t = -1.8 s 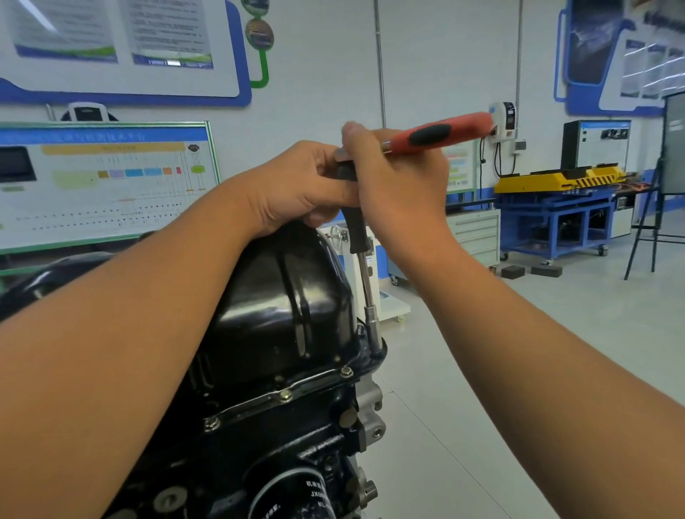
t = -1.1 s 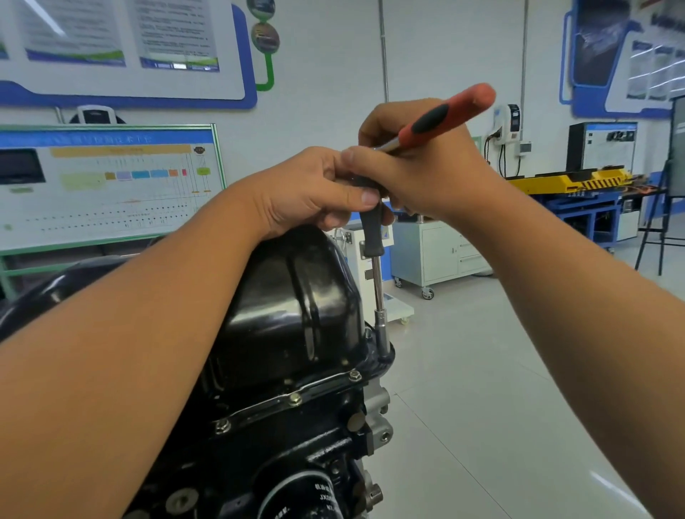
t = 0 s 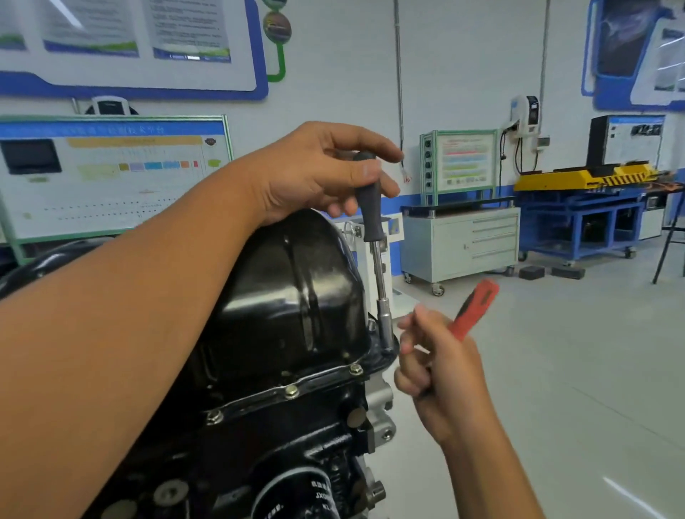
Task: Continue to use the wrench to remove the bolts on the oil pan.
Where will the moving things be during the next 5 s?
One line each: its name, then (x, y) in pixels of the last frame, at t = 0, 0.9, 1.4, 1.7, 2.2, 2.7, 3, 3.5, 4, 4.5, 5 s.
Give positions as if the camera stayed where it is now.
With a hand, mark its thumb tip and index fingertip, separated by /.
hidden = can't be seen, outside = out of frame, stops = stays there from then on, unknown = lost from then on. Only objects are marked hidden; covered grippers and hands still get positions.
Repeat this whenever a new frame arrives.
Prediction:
red-handled ratchet wrench: (458, 330) (469, 348) (484, 355) (483, 371) (470, 375) (475, 373) (478, 365) (466, 360) (459, 362) (454, 364) (450, 366)
left hand: (381, 171)/(393, 163) (373, 172)/(370, 166) (376, 180)/(368, 171) (363, 182)/(388, 162) (366, 185)/(387, 160) (353, 189)/(389, 165) (374, 179)/(371, 170) (374, 174)/(374, 167) (374, 174)/(378, 164) (367, 173)/(387, 161) (369, 178)/(384, 155)
right hand: (413, 308)/(402, 328) (409, 339)/(398, 337) (436, 347)/(403, 345) (447, 349)/(416, 349) (432, 352)/(419, 357) (425, 360)/(415, 363) (425, 358)/(414, 361) (405, 358)/(397, 337) (396, 358)/(393, 337) (392, 360)/(389, 338) (391, 349)/(392, 334)

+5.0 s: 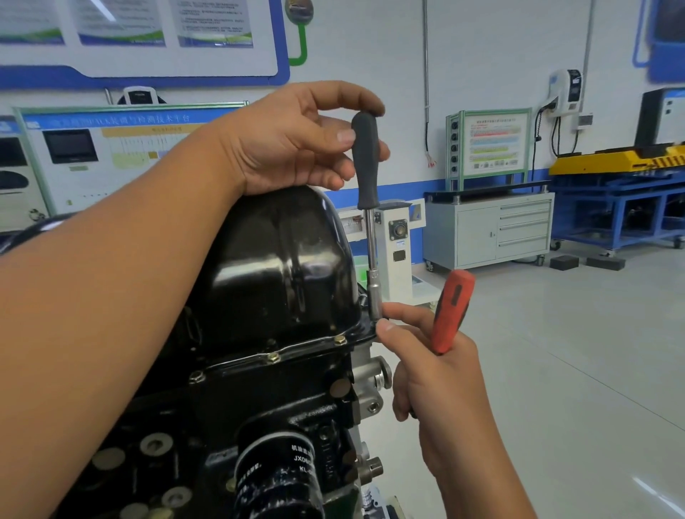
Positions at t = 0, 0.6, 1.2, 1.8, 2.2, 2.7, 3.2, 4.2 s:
left hand: (358, 143)/(378, 119) (363, 143)/(376, 127) (362, 146)/(377, 126) (362, 154)/(378, 132) (361, 153)/(382, 128) (370, 141)/(363, 130) (370, 143)/(372, 129) (372, 142)/(363, 134)

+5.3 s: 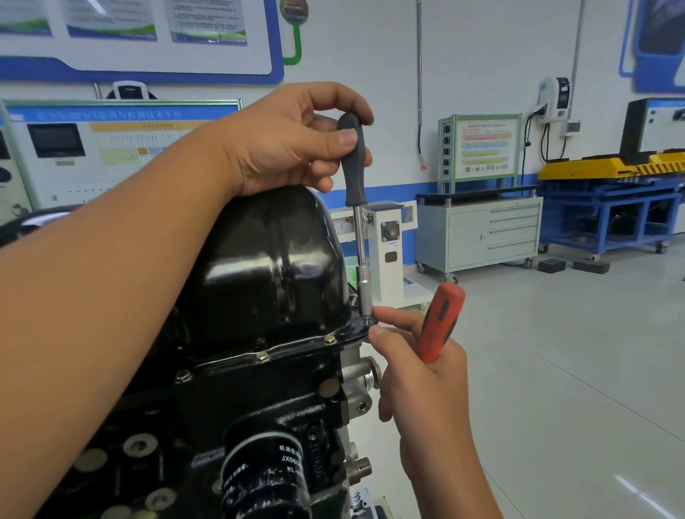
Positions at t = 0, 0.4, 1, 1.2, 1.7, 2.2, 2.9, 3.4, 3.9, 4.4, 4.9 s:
red-handled ratchet wrench: (429, 349) (429, 348) (430, 348) (431, 350) (434, 330) (419, 297) (397, 297) (404, 309) stops
left hand: (355, 142)/(368, 126) (349, 132)/(372, 124) (349, 141)/(376, 124) (347, 151)/(357, 132) (344, 143)/(371, 133) (347, 153)/(369, 134) (337, 134)/(361, 132) (338, 136)/(364, 130) (339, 143)/(363, 127) (348, 134)/(359, 127) (353, 123)/(353, 131)
right hand: (372, 328)/(374, 310) (373, 330)/(373, 311) (374, 329)/(372, 310) (371, 328)/(374, 307) (375, 317)/(374, 310) (354, 320)/(371, 316) (347, 317)/(371, 319) (351, 307)/(361, 301) (351, 304)/(364, 300) (353, 303)/(364, 296) (353, 302)/(364, 291)

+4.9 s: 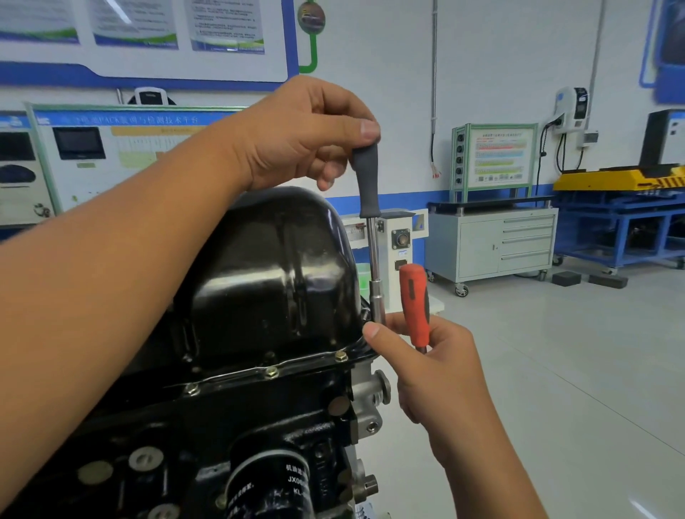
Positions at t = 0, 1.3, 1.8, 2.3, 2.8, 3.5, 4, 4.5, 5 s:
red-handled ratchet wrench: (418, 333) (416, 337) (416, 338) (427, 334) (457, 331) (448, 333) (444, 335) (442, 334) (436, 308)
gray-handled socket driver: (371, 225) (369, 223) (369, 223) (371, 222) (371, 223) (364, 224) (369, 224) (365, 223) (340, 178)
small hex bolt: hidden hidden hidden hidden (380, 333) (379, 334) (380, 335) (383, 325) (385, 317)
left hand: (372, 137)/(371, 145) (362, 153)/(387, 139) (372, 151)/(375, 145) (368, 141)/(369, 142) (362, 143)/(375, 134) (375, 133)/(362, 133) (372, 149)/(364, 136) (368, 145)/(361, 146) (339, 101)/(327, 107)
right hand: (367, 319)/(378, 309) (369, 319)/(376, 323) (373, 321)/(376, 325) (383, 317)/(382, 333) (400, 328)/(399, 336) (394, 329)/(386, 329) (386, 331)/(385, 328) (375, 327)/(382, 320) (387, 301)/(391, 323)

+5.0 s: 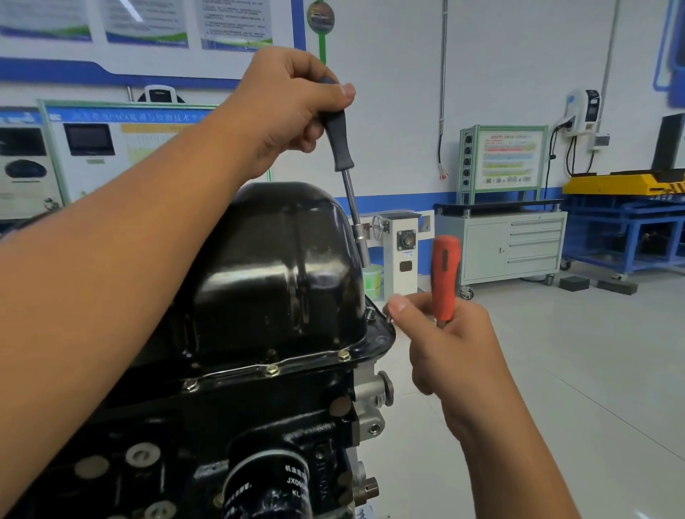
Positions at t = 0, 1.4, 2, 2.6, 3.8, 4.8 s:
red-handled ratchet wrench: (442, 309) (436, 315) (435, 324) (440, 324) (447, 328) (429, 166)
gray-handled socket driver: (346, 174) (360, 192) (352, 234) (341, 235) stops
left hand: (347, 96)/(335, 101) (359, 102)/(355, 107) (363, 149)/(364, 147) (353, 162)/(362, 145) (330, 172)/(351, 138) (339, 134)/(354, 141)
right hand: (392, 301)/(395, 323) (388, 305)/(384, 314) (386, 315)/(386, 320) (394, 311)/(392, 314) (400, 314)/(399, 325) (410, 159)/(452, 71)

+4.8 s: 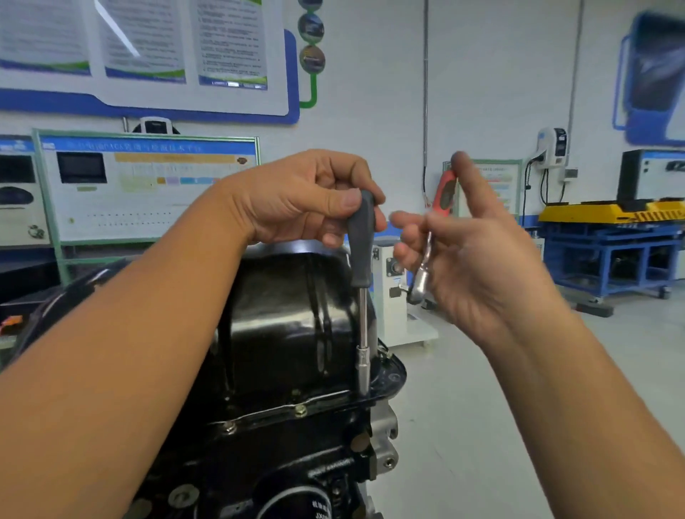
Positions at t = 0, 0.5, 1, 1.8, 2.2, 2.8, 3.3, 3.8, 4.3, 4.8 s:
red-handled ratchet wrench: (435, 227) (412, 171) (419, 186) (432, 170) (417, 167) (434, 170) (436, 171) (445, 210) (425, 179) (411, 171)
left hand: (365, 207)/(374, 208) (364, 205)/(380, 205) (366, 210)/(380, 208) (367, 209)/(389, 200) (368, 209)/(382, 202) (366, 206)/(393, 193) (366, 202)/(390, 196) (368, 208)/(385, 203) stops
right hand: (420, 222)/(452, 152) (410, 168)/(401, 178) (419, 193)/(375, 175) (427, 177)/(354, 155) (435, 152)/(337, 163) (434, 176)/(364, 150) (436, 184)/(356, 165) (381, 175)/(369, 170) (387, 179)/(390, 176) (378, 179)/(380, 174)

